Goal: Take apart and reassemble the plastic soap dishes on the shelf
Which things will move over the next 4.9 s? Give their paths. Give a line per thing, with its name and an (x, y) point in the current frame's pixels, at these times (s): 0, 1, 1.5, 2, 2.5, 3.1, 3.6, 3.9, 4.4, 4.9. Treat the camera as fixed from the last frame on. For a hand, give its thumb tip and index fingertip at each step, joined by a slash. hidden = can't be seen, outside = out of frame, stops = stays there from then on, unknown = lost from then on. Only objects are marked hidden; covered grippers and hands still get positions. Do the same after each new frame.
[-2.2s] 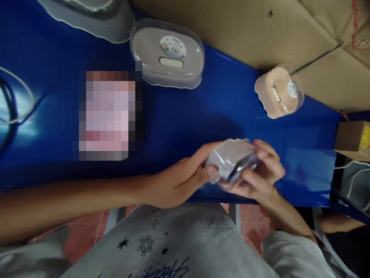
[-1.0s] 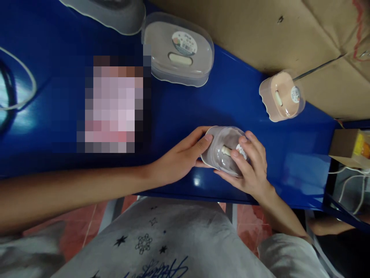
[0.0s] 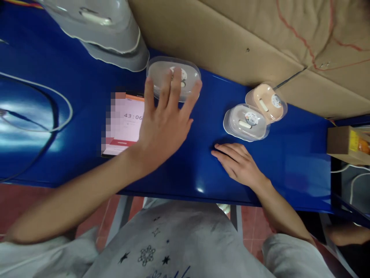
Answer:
clear soap dish lid with sticker: (174, 77) (210, 158) (211, 164) (218, 149) (219, 145) (224, 127) stops
taupe slotted soap tray: (174, 83) (207, 161) (207, 168) (211, 155) (210, 153) (212, 156) (208, 155) (206, 156) (201, 162) (197, 156)
cream soap dish base: (187, 113) (206, 161) (207, 170) (200, 175) (197, 182) (195, 189) (188, 187) (187, 180) (201, 163) (197, 157)
left hand: (206, 126)/(211, 87) (199, 179)/(199, 140) (202, 196)/(184, 142) (197, 192)/(179, 148) (186, 192)/(197, 171) (182, 199)/(192, 184) (180, 201)/(186, 183) (190, 204)/(171, 164) (196, 185)/(177, 139) (181, 165)/(182, 143)
right hand: (223, 160)/(210, 153) (213, 183)/(211, 158) (219, 192)/(216, 158) (223, 175)/(228, 142) (223, 167)/(224, 138) (224, 146)/(229, 122) (214, 182)/(212, 162) (213, 180)/(210, 172) (209, 183)/(200, 181) (214, 175)/(207, 165)

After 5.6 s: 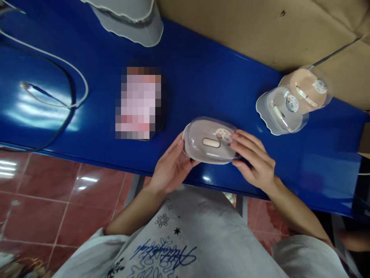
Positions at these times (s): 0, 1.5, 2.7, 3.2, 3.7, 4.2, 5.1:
clear soap dish lid with sticker: (286, 107) (286, 107) (286, 107) (286, 107) (276, 109) (291, 110) (291, 110)
light gray slotted soap tray: (281, 112) (281, 112) (281, 112) (281, 112) (269, 115) (286, 116) (286, 116)
clear soap dish lid with sticker: (214, 138) (218, 134) (224, 86) (224, 92) (224, 90) (227, 107) (225, 97)
taupe slotted soap tray: (210, 143) (214, 138) (221, 94) (222, 101) (221, 98) (225, 115) (218, 130)
cream soap dish base: (210, 144) hidden hidden hidden (221, 98) (225, 117) (216, 132)
clear soap dish lid with sticker: (310, 88) (310, 88) (303, 89) (251, 63) stops
peach slotted soap tray: (305, 92) (305, 92) (296, 93) (247, 70) stops
left hand: (183, 137)/(193, 128) (211, 157)/(213, 131) (213, 111)/(227, 85) (220, 116)/(229, 91) (210, 115)/(217, 67) (209, 131)/(223, 82) (196, 143)/(218, 106)
right hand: (232, 161)/(234, 143) (228, 157)/(225, 145) (309, 104)/(306, 84) (320, 94)/(297, 68) (266, 114)/(265, 93) (234, 131)/(230, 111) (240, 126)/(232, 105)

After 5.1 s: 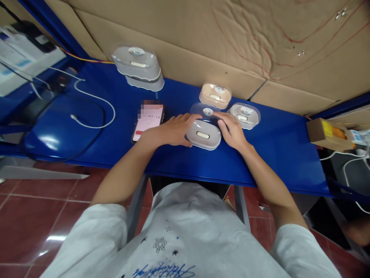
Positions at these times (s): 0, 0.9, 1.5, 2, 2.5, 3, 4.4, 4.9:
clear soap dish lid with sticker: (205, 113) (207, 113) (207, 113) (207, 113) (207, 113) (207, 113) (207, 119) (204, 129)
taupe slotted soap tray: (203, 134) (201, 131) (201, 131) (201, 131) (201, 131) (199, 131) (185, 140) (191, 142)
cream soap dish base: (203, 136) (201, 146) (198, 157) (186, 153) (183, 154) (178, 156) (185, 142) (191, 143)
left hand: (189, 146)/(201, 119) (189, 149)/(198, 113) (196, 171)/(196, 168) (189, 168)/(186, 164) (158, 155)/(163, 151) (159, 157)/(165, 152) (163, 135)/(177, 130) (173, 138)/(183, 133)
right hand: (216, 126)/(209, 116) (214, 136)/(206, 132) (207, 141)/(202, 135) (193, 173)/(189, 164) (191, 170)/(193, 165) (200, 146)/(194, 139) (207, 132)/(208, 117) (203, 142)/(203, 121)

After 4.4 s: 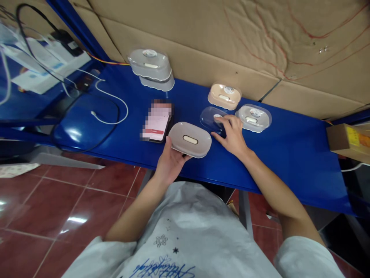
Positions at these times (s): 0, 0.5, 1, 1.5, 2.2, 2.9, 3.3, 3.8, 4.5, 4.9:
clear soap dish lid with sticker: (254, 116) (254, 116) (254, 116) (254, 116) (246, 114) (218, 152) (218, 149) (228, 121) (235, 118) (235, 118)
light gray slotted soap tray: (253, 120) (253, 120) (253, 120) (253, 120) (244, 118) (218, 156) (216, 156) (221, 155) (222, 131) (219, 132)
cream soap dish base: (251, 120) (251, 120) (251, 120) (251, 120) (234, 142) (217, 161) (216, 159) (221, 157) (216, 159) (216, 161)
clear soap dish lid with sticker: (214, 119) (210, 129) (199, 140) (201, 137) (191, 111) stops
taupe slotted soap tray: (190, 139) (196, 141) (194, 142) (199, 140) (191, 115) stops
cream soap dish base: (190, 141) (196, 142) (197, 143) (194, 131) (191, 115) stops
left hand: (169, 133)/(183, 129) (179, 136)/(189, 132) (182, 139)/(190, 133) (198, 160)/(191, 143) (198, 164)/(202, 156) (207, 164)/(212, 149) (214, 167)/(207, 143) (210, 166)/(212, 157) (213, 174)/(214, 163) (213, 174)/(213, 172)
right hand: (213, 132)/(215, 116) (208, 142)/(209, 120) (195, 160)/(197, 132) (201, 156)/(197, 141) (233, 123)/(239, 105) (227, 146)/(223, 126) (220, 167)/(212, 140) (228, 133)/(228, 119) (220, 147)/(217, 130) (216, 147)/(213, 136)

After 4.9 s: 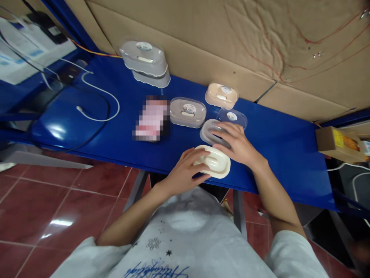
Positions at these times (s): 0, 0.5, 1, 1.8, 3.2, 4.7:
clear soap dish lid with sticker: (232, 118) (232, 118) (232, 118) (232, 118) (221, 125) (215, 131)
light gray slotted soap tray: (216, 133) (218, 133) (218, 133) (215, 134) (200, 149) (214, 134)
cream soap dish base: (212, 161) (205, 153) (196, 149) (199, 155) (199, 151) (216, 135)
left hand: (209, 175)/(209, 173) (203, 169)/(204, 166) (187, 147)/(183, 130) (190, 150)/(194, 141) (186, 141)/(192, 138) (186, 142)/(187, 127)
right hand: (213, 148)/(210, 136) (204, 172)/(202, 159) (200, 172)/(196, 165) (209, 148)/(206, 135) (219, 136)/(221, 119) (214, 149)/(212, 128)

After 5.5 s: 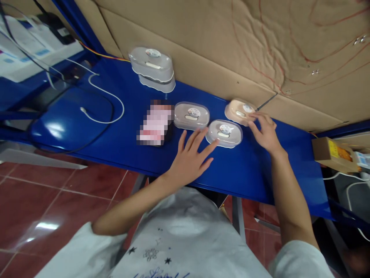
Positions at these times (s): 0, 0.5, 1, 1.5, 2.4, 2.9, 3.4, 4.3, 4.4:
clear soap dish lid with sticker: (225, 132) (229, 122) (230, 119) stops
light gray slotted soap tray: (224, 135) (228, 125) (229, 122) stops
cream soap dish base: (223, 136) (227, 125) (228, 122) stops
clear soap dish lid with sticker: (192, 114) (198, 103) stops
taupe slotted soap tray: (191, 118) (197, 107) stops
clear soap dish lid with sticker: (242, 110) (249, 151) (209, 164) (212, 137) (215, 138) stops
peach slotted soap tray: (239, 114) (246, 153) (207, 167) (208, 163) (206, 160) (206, 160) (208, 152) (213, 146) (213, 146)
cream soap dish base: (239, 114) (247, 153) (206, 167) (208, 164) (202, 171) (201, 174) (202, 171) (194, 172) (191, 175)
left hand: (214, 159)/(220, 142) (217, 130)/(223, 115) (201, 180)/(199, 138) (195, 176)/(197, 163) (197, 176)/(195, 147) (191, 177)/(192, 148) (187, 180)/(193, 173) (186, 179)/(172, 156) (182, 173)/(175, 156)
right hand: (249, 123)/(248, 116) (248, 166)/(254, 153) (214, 178)/(211, 159) (220, 148)/(214, 140) (210, 171)/(200, 162) (210, 170)/(200, 162) (210, 165)/(203, 156) (200, 195)/(201, 187) (201, 197)/(200, 187)

